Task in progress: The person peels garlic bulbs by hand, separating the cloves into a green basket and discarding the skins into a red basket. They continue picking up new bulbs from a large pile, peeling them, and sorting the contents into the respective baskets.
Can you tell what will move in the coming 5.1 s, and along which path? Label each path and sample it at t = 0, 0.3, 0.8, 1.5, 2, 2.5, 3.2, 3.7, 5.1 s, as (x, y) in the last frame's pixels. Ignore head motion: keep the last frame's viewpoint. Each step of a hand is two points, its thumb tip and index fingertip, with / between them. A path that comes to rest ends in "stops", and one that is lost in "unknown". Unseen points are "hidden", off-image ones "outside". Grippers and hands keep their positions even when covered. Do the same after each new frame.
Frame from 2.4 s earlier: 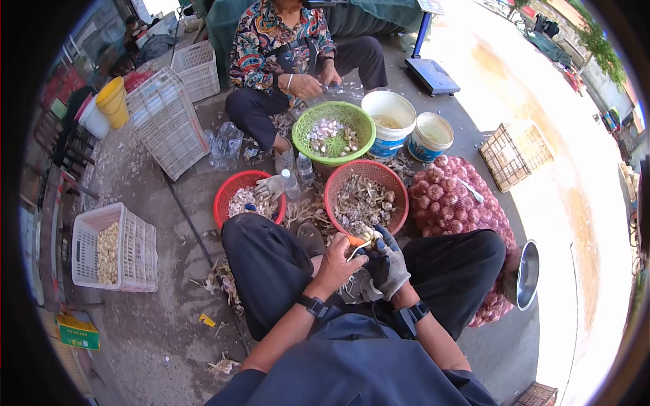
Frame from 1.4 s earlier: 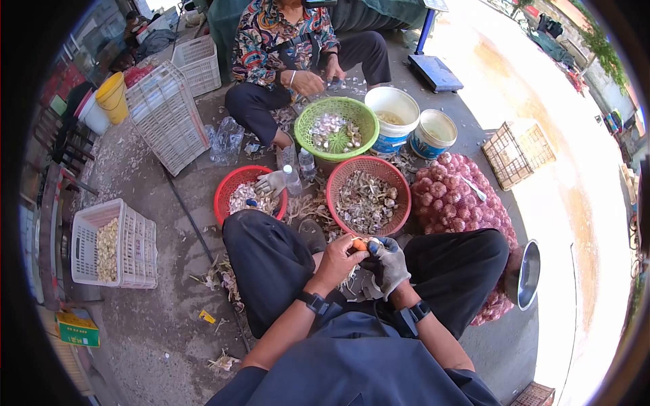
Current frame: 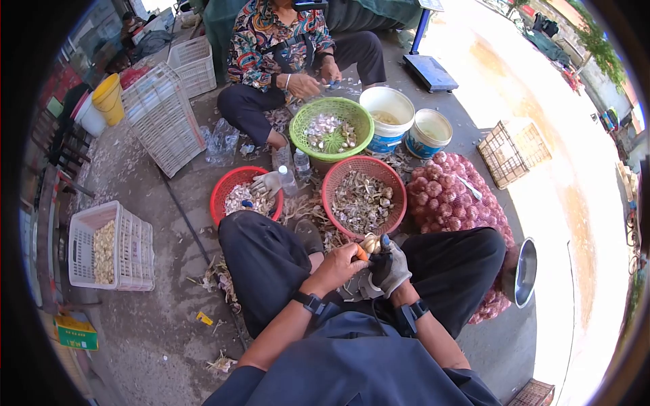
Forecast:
garlic bulb with dry stem: (371, 245) (365, 235) (351, 237) (337, 245) (340, 241) (345, 233) (346, 228) (350, 234) (339, 234)
left hand: (365, 263)/(361, 257) (341, 235)/(343, 224) (342, 235)/(356, 233) (329, 233)/(341, 244) (329, 235)/(338, 248) (337, 228)/(340, 235) (344, 232)/(344, 236) (345, 231)/(345, 235) (341, 237)/(341, 237)
right hand: (386, 236)/(375, 237) (373, 240)/(372, 226) (350, 250)/(359, 225) (336, 250)/(342, 234) (340, 245)/(342, 239) (349, 232)/(348, 227) (351, 223)/(347, 227) (354, 214)/(347, 227) (347, 236)/(341, 218)

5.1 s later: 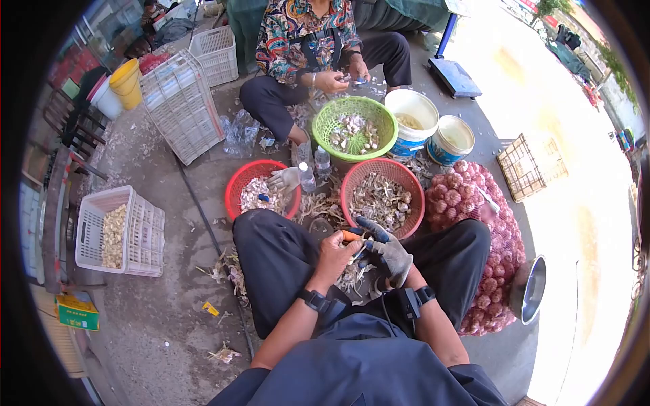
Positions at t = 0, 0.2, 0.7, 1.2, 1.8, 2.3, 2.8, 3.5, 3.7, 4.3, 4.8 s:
garlic bulb with dry stem: (357, 239) (358, 241) (349, 246) (345, 246) (354, 244) (359, 243) (368, 238) (352, 231) (353, 233) (354, 246) (351, 235)
garlic clove: hidden hidden (372, 241) (383, 239) (384, 215) (396, 173) hidden hidden hidden hidden hidden
left hand: (359, 242)/(359, 241) (359, 241)/(357, 242) (346, 231)/(348, 232) (343, 232)/(344, 229) (352, 234)/(353, 231) (358, 232)/(361, 231) (368, 232)/(369, 231) (341, 220)/(354, 220) (343, 221)/(357, 221) (347, 234)/(355, 234) (356, 232)/(356, 229)
right hand: (366, 242)/(361, 222) (368, 239)/(361, 223) (378, 239)/(366, 226) (387, 231)/(375, 219) (394, 217)/(380, 207) (407, 172)/(398, 168) (421, 124)/(417, 121) (391, 161)/(389, 158) (371, 229)/(370, 218) (367, 238)/(360, 243) (372, 231)/(360, 231)

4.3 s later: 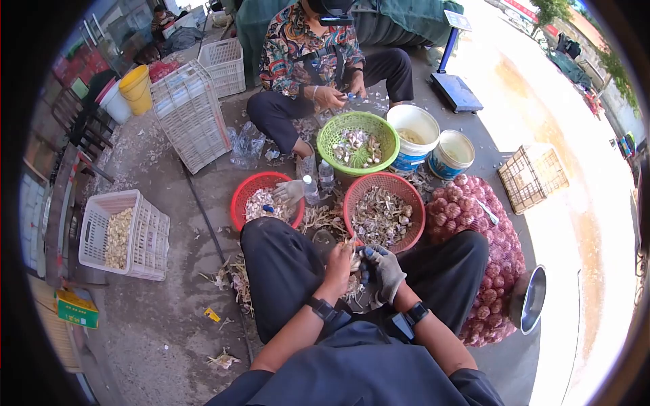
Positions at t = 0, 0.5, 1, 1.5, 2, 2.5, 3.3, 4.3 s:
garlic bulb with dry stem: (354, 256) (352, 245) (350, 244) (354, 246) (356, 241) (350, 240) (348, 255) (346, 251)
garlic clove: hidden hidden hidden (383, 232) (393, 211) hidden hidden hidden
left hand: (348, 244)/(356, 244) (357, 242)/(357, 239) (354, 242)/(355, 245) (359, 244)/(360, 247) (359, 236)/(363, 239) (339, 230)/(352, 229) (338, 240)/(348, 244) (332, 235)/(348, 236)
right hand: (367, 248)/(361, 253) (372, 241)/(361, 241) (362, 246)/(358, 241) (389, 230)/(378, 225) (402, 210)/(392, 204) (409, 150)/(406, 150) (349, 263)/(349, 253) (371, 245)/(367, 241)

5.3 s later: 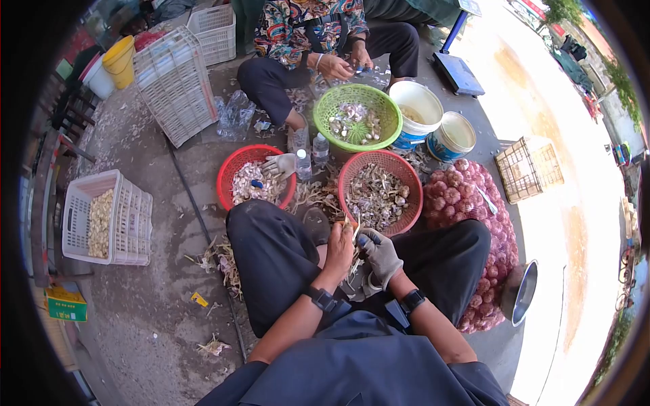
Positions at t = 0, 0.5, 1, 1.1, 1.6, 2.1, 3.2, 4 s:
left hand: (347, 225)/(352, 229) (347, 223)/(354, 227) (359, 234)/(361, 230) (361, 236)/(362, 233) (361, 235)/(360, 236) (364, 235)/(364, 233) (358, 239)/(363, 240) (364, 237)/(369, 239)
right hand: (358, 238)/(355, 234) (370, 234)/(360, 230) (372, 233)/(364, 224) (374, 233)/(365, 225) (373, 234)/(363, 230) (371, 233)/(362, 224) (367, 238)/(365, 225) (439, 116)/(436, 114)

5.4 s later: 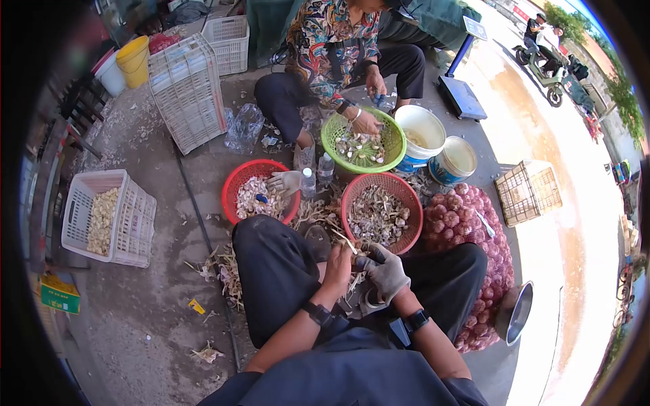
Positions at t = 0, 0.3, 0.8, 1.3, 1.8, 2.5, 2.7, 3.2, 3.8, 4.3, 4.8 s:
garlic bulb with dry stem: (354, 251) (353, 253) (349, 249) (352, 248) (356, 256) (356, 257) (358, 258) (358, 263) (360, 263) (361, 267) (362, 268)
left hand: (348, 245)/(358, 244) (348, 243)/(351, 245) (346, 244)/(348, 244) (347, 246)/(347, 245) (346, 246)/(351, 243) (346, 245)/(355, 245) (347, 242)/(355, 244) (352, 245)/(364, 253) (365, 262)/(368, 261) (367, 263)/(366, 263) (367, 264)/(363, 263)
right hand: (358, 260)/(360, 248) (354, 263)/(355, 252) (355, 259)/(354, 255) (356, 255)/(355, 255) (370, 250)/(361, 255) (367, 257)/(364, 248) (362, 262)/(362, 250) (381, 251)/(374, 254) (380, 255)/(376, 258) stops

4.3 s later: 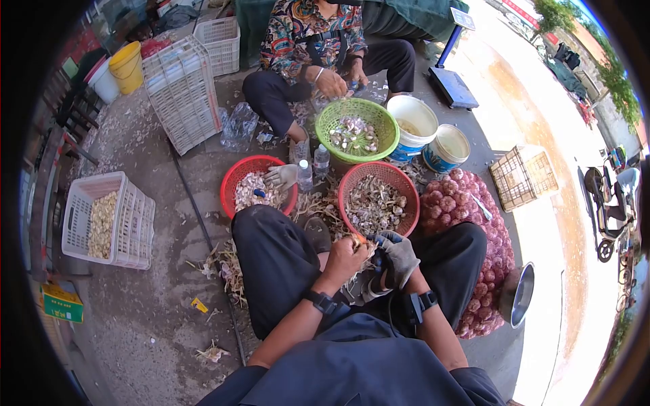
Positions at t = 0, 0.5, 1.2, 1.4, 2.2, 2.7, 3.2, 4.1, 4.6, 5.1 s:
right hand: (376, 237)/(374, 238) (376, 238)/(371, 241) (371, 250)/(372, 236) (381, 245)/(374, 240) (372, 248)/(370, 239) (369, 251)/(369, 236) (368, 254)/(367, 239) (377, 245)/(368, 233) stops

